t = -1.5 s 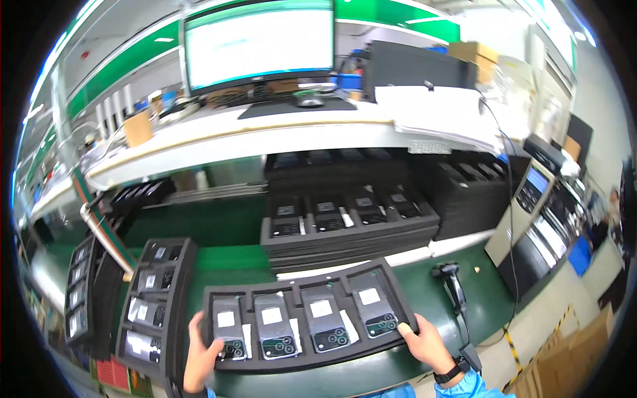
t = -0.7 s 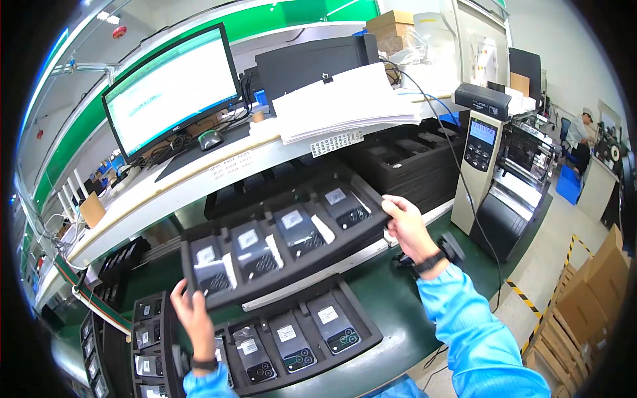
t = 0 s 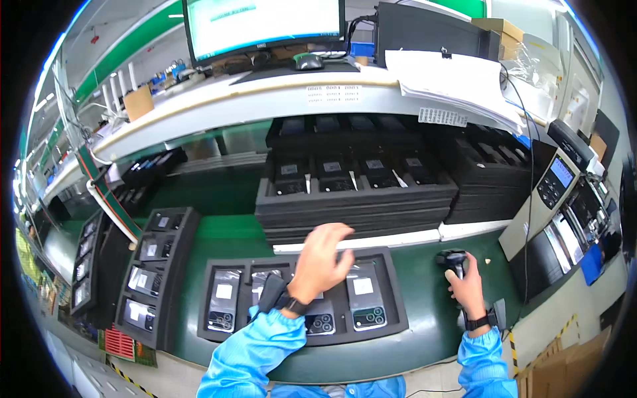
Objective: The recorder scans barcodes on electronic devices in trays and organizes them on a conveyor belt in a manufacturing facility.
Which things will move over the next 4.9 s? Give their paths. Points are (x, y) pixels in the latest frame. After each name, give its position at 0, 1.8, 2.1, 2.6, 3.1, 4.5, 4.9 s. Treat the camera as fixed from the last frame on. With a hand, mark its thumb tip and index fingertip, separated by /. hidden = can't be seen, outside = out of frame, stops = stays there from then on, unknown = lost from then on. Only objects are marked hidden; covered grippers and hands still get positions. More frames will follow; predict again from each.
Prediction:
black handheld barcode scanner: (455, 267) (440, 269) (439, 267) (436, 262) (436, 262) (438, 268) (438, 268)
left hand: (345, 252)/(346, 231) (381, 261)/(373, 255) (383, 264)/(375, 256) (383, 267)/(374, 259) (383, 266)/(374, 258) (383, 263)/(375, 256) (375, 267)/(367, 261)

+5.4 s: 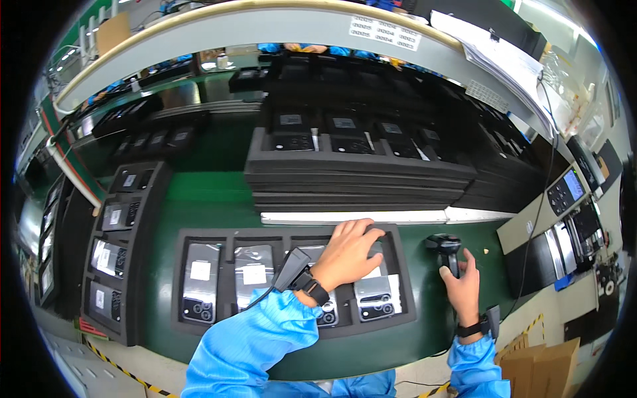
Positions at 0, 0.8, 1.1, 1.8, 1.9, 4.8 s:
black foam tray of phones: (159, 139) (159, 139) (159, 139) (188, 131) (182, 131) (107, 237)
black handheld barcode scanner: (447, 254) (363, 292) (452, 268) (447, 259) (446, 258) (438, 266)
phone in clear wrap: (373, 289) (368, 277) stops
phone in clear wrap: (318, 297) (318, 297) (318, 297) (318, 297) (318, 297) (302, 296)
left hand: (377, 256)/(378, 234) (281, 215)/(279, 212) (226, 176)/(214, 168) (232, 140)/(219, 135) (217, 125)/(207, 123) (326, 238)/(315, 234)
right hand: (448, 269)/(464, 253) (367, 303)/(361, 287) (447, 274)/(448, 267) (450, 271)/(452, 280) (450, 270)/(452, 280) (534, 257)/(532, 250)

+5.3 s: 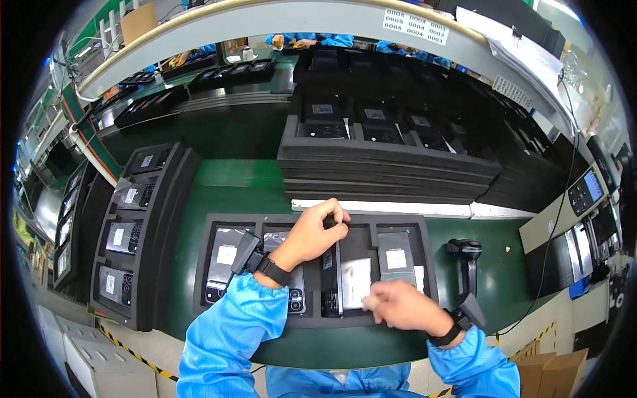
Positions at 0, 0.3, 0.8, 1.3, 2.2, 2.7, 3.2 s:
black handheld barcode scanner: (466, 260) (466, 260) (454, 251) (311, 288) (483, 256) stops
white printed label: (356, 283) (368, 287) stops
left hand: (344, 229)/(335, 224) (362, 243)/(355, 231) (303, 218)/(298, 211) (295, 222)/(291, 212) (308, 238)/(294, 213) (305, 237)/(293, 214) (292, 229)/(287, 226)
right hand: (363, 303)/(371, 311) (435, 269)/(444, 265) (442, 265)/(465, 233) (315, 308)/(327, 255) (480, 270)/(493, 237) (477, 259)/(490, 239) (478, 259)/(493, 236)

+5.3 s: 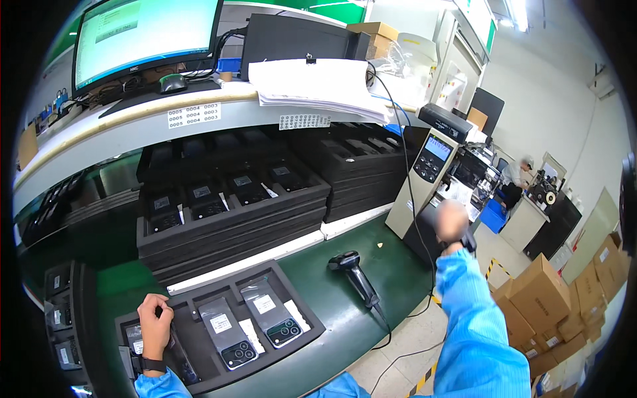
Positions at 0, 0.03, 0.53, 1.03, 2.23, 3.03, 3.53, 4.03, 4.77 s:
black handheld barcode scanner: (353, 273) (353, 273) (353, 273) (353, 273) (216, 350) (351, 257) stops
phone in clear wrap: (177, 353) (178, 353) (180, 354) (193, 352) (208, 336) stops
phone in clear wrap: (136, 348) (136, 348) (136, 348) (136, 348) (136, 348) (178, 352) (163, 353) stops
white printed label: (457, 194) (457, 203) (225, 328) (243, 343) stops
left hand: (168, 311)/(164, 311) (168, 311)/(164, 311) (175, 305)/(172, 305) (191, 308)/(175, 292) (173, 347)/(153, 323) (185, 327)/(168, 301) (160, 318)/(159, 314) (160, 318)/(151, 311) (161, 316)/(147, 316)
right hand: (445, 199)/(442, 206) (444, 204)/(439, 210) (244, 346)/(247, 354) (315, 280)/(319, 268) (229, 361)/(227, 346) (354, 265)/(359, 261) (356, 260)/(361, 256) stops

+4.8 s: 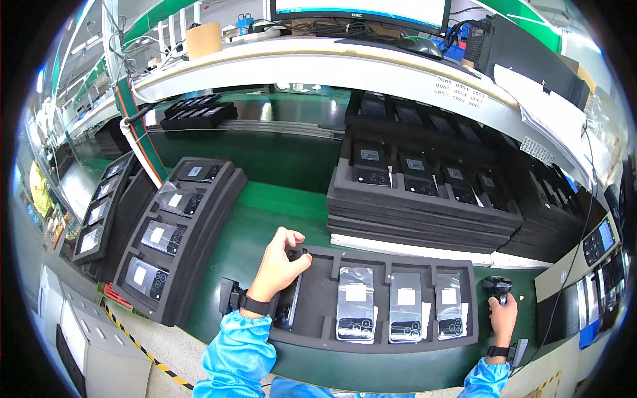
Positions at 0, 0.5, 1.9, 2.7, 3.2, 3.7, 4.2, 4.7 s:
white printed label: hidden hidden (581, 291) (307, 309) (316, 314) stops
left hand: (306, 256)/(291, 248) (310, 260)/(299, 252) (322, 263)/(305, 251) (319, 258)/(309, 227) (309, 264)/(312, 252) (308, 256)/(308, 255) (269, 279)/(263, 275) (256, 306)/(254, 322)
right hand: (495, 300)/(499, 299) (494, 300)/(497, 301) (592, 284)/(584, 288) (313, 320)/(329, 325) (442, 311)/(442, 310) (476, 327)/(477, 326) (473, 335)/(480, 328) (475, 329)/(467, 331)

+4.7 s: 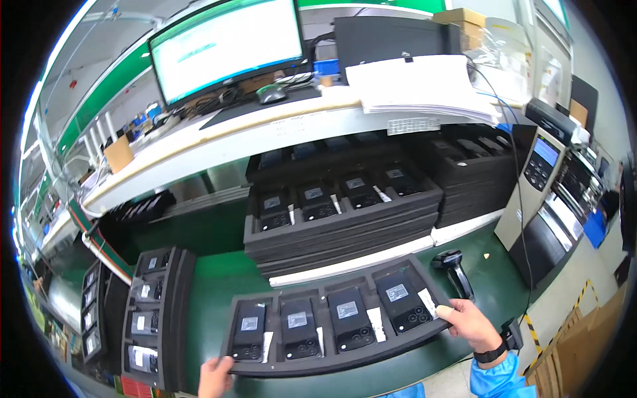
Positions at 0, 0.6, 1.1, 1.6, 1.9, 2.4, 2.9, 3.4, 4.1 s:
black foam tray of phones: (333, 320) (333, 200) (336, 198) (333, 194) (320, 188) stops
black foam tray of phones: (147, 308) (147, 308) (147, 308) (147, 308) (147, 308) (147, 308) (154, 318) (179, 324) (183, 363)
black foam tray of phones: (165, 316) (165, 316) (165, 316) (165, 316) (165, 316) (165, 316) (170, 328) (196, 331) (200, 368)
left hand: (228, 356)/(233, 369) (221, 246)/(230, 251) (263, 243)/(245, 230) (270, 240)/(247, 225) (277, 248)/(248, 227) (130, 325)/(116, 322) (148, 382)/(150, 374) outside/(202, 396) outside
right hand: (437, 310)/(434, 314) (445, 183)/(438, 177) (422, 206)/(438, 179) (423, 196)/(437, 181) (428, 196)/(437, 183) (408, 301)/(406, 292) (328, 361)/(321, 352) (248, 346)/(242, 334) (233, 316)/(233, 297)

